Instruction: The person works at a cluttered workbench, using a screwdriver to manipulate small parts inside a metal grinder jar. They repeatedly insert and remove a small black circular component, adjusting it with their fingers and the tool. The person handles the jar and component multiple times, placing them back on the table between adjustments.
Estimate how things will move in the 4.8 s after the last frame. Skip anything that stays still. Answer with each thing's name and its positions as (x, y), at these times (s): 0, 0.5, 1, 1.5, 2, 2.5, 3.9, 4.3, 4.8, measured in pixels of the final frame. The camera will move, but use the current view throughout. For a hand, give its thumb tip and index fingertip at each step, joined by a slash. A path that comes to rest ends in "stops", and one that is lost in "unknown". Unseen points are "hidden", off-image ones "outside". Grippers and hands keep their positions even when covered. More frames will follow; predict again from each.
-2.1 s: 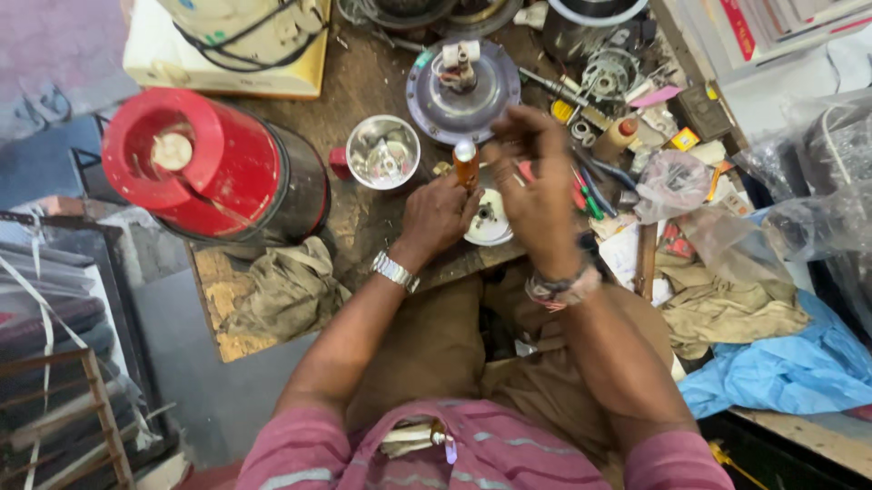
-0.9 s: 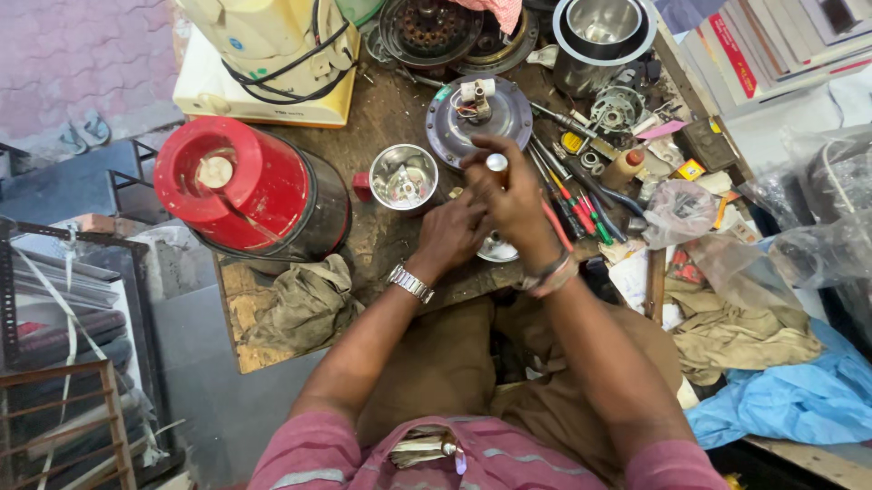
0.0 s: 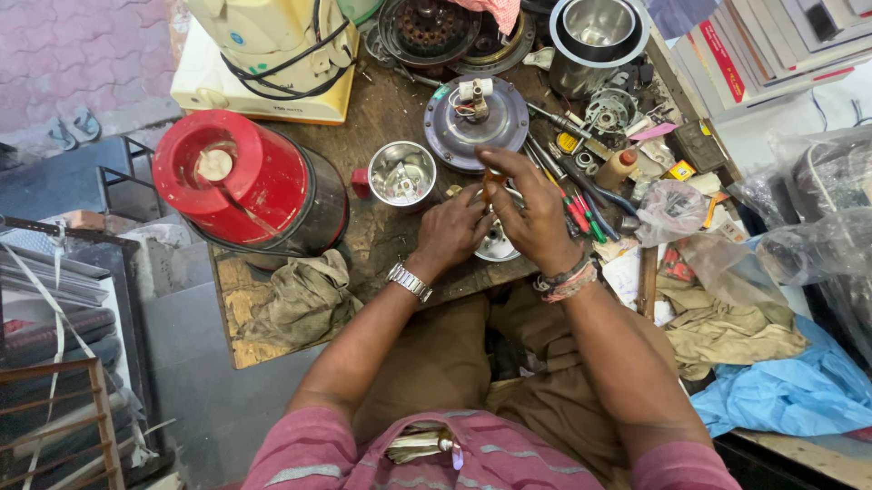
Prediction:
left hand: (494, 219)/(487, 206) (499, 222)/(491, 203) (502, 232)/(489, 193) (497, 230)/(488, 198) (494, 229)/(489, 204) (505, 262)/(487, 198) (494, 220)/(496, 185) (495, 215)/(497, 198) (494, 214)/(494, 204)
right hand: (488, 189)/(490, 159) (479, 193)/(485, 163) (486, 178)/(490, 152) (497, 177)/(493, 152) (487, 191)/(492, 161) (485, 184)/(496, 152) (493, 187)/(497, 153) (476, 203)/(491, 169) (479, 203)/(488, 165)

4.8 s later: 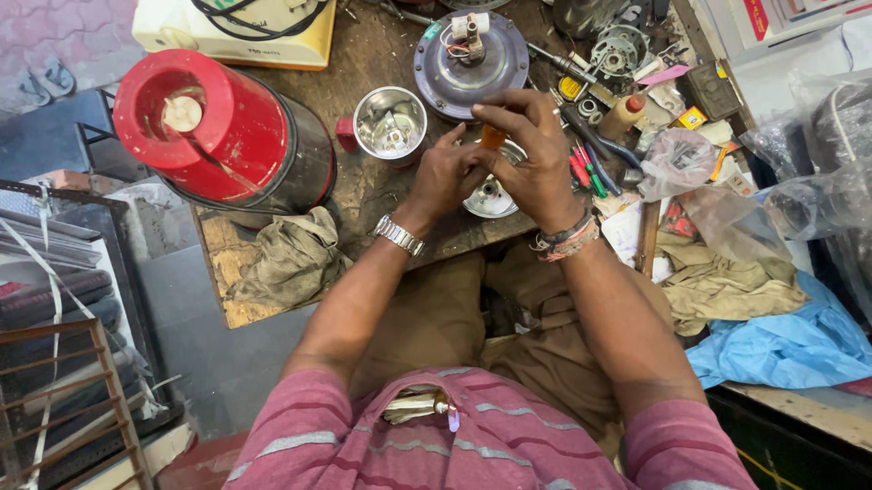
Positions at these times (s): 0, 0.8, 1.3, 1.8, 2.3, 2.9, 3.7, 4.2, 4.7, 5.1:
orange-handled screwdriver: (490, 140) (509, 137) (492, 134) (489, 134) (488, 139) (497, 144) (490, 140) (525, 120) (509, 140) (502, 142)
left hand: (490, 168)/(491, 157) (495, 169)/(496, 156) (488, 166)/(487, 151) (487, 166)/(487, 154) (487, 170)/(487, 156) (493, 169)/(490, 160) (486, 167)/(487, 144) (501, 218)/(465, 138) (493, 214)/(475, 145) (493, 215)/(476, 147)
right hand: (473, 155)/(483, 110) (489, 140)/(494, 95) (480, 150)/(492, 85) (482, 150)/(485, 96) (485, 151)/(485, 101) (478, 154)/(481, 107) (481, 160)/(489, 107) (516, 126)/(532, 58) (498, 146)/(494, 99) (492, 151)/(485, 107)

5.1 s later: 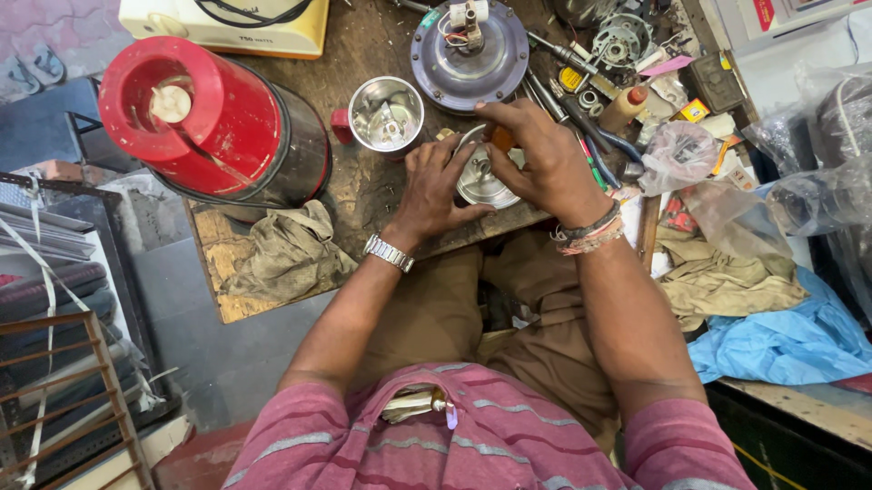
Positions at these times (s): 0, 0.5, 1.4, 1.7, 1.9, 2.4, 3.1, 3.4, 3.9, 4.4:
orange-handled screwdriver: (500, 139) (500, 139) (499, 141) (499, 141) (498, 141) (498, 142) (492, 155) (506, 155) (520, 157) (511, 152)
left hand: (491, 212)/(473, 142) (490, 210)/(472, 138) (491, 208)/(473, 136) (491, 207)/(474, 136) (491, 207)/(474, 136) (489, 207)/(474, 136) (491, 204)/(478, 140) (498, 207)/(490, 173) stops
right hand: (489, 148)/(482, 103) (491, 148)/(483, 108) (490, 148)/(482, 112) (487, 146)/(482, 114) (488, 148)/(482, 113) (489, 149)/(483, 113) (483, 165)/(479, 116) (495, 121)/(484, 130) (530, 118)/(521, 149) (522, 111)/(508, 113)

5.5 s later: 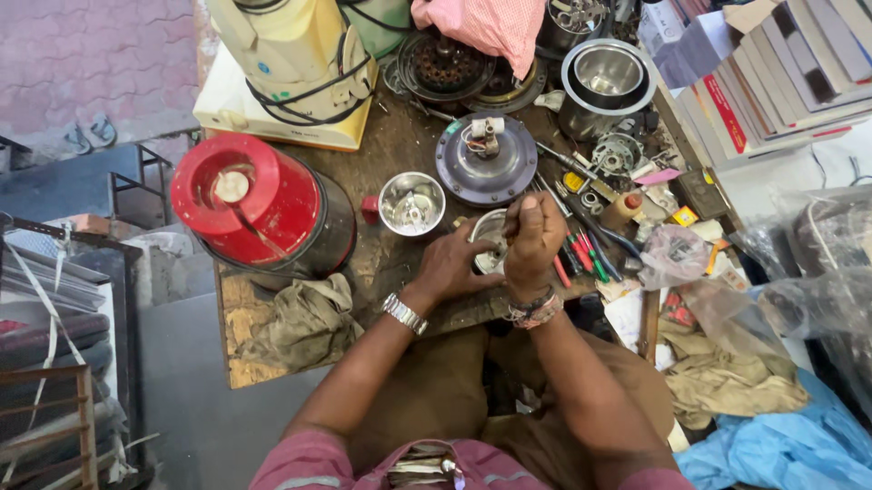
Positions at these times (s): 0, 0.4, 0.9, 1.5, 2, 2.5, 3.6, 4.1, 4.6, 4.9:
orange-handled screwdriver: (512, 231) (504, 238) (516, 233) (523, 236) (505, 204) (505, 211) (511, 219) stops
left hand: (502, 279)/(496, 245) (507, 280)/(499, 246) (501, 276)/(499, 247) (516, 258)/(513, 241) (502, 243)/(506, 225) (502, 251)/(499, 237) stops
right hand: (532, 199)/(516, 214) (492, 236)/(507, 252) (508, 214)/(506, 226) (539, 210)/(527, 207) (486, 202)/(498, 184) (495, 226)/(507, 182) (497, 216)/(503, 192) (506, 211)/(510, 187) (511, 212)/(512, 187) (513, 209)/(513, 187)

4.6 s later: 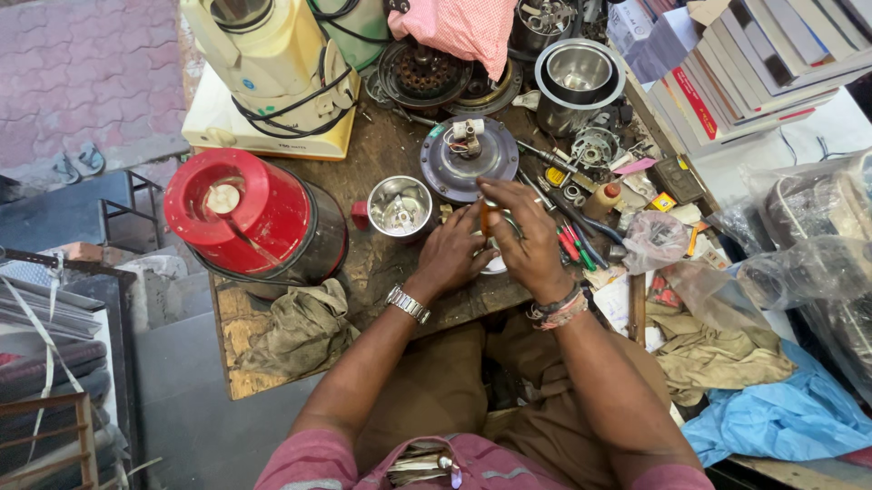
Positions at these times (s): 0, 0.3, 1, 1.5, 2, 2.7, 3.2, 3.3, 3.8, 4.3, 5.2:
left hand: (493, 257)/(485, 247) (493, 257)/(486, 247) (487, 259)/(479, 249) (487, 255)/(483, 241) (489, 255)/(486, 243) (488, 254)/(488, 237) (487, 254)/(484, 237) (488, 252)/(485, 215) (487, 253)/(486, 234) (487, 259)/(484, 245) (488, 256)/(485, 241)
right hand: (488, 213)/(487, 189) (490, 210)/(488, 189) (477, 217)/(486, 185) (479, 219)/(482, 190) (490, 213)/(490, 184) (483, 215)/(487, 183) (481, 216)/(476, 191) (469, 229)/(475, 198) (475, 225)/(478, 197) stops

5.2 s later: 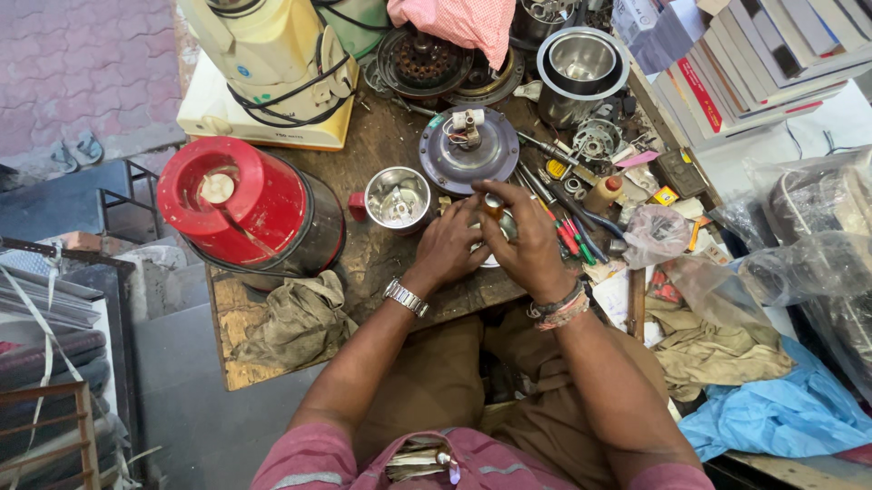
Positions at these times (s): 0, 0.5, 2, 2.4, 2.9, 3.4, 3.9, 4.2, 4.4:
left hand: (488, 250)/(485, 235) (486, 251)/(488, 224) (491, 253)/(485, 242) (487, 256)/(482, 243) (487, 252)/(484, 239) (490, 253)/(486, 214) (487, 254)/(486, 240) (486, 253)/(483, 229) (487, 253)/(485, 237)

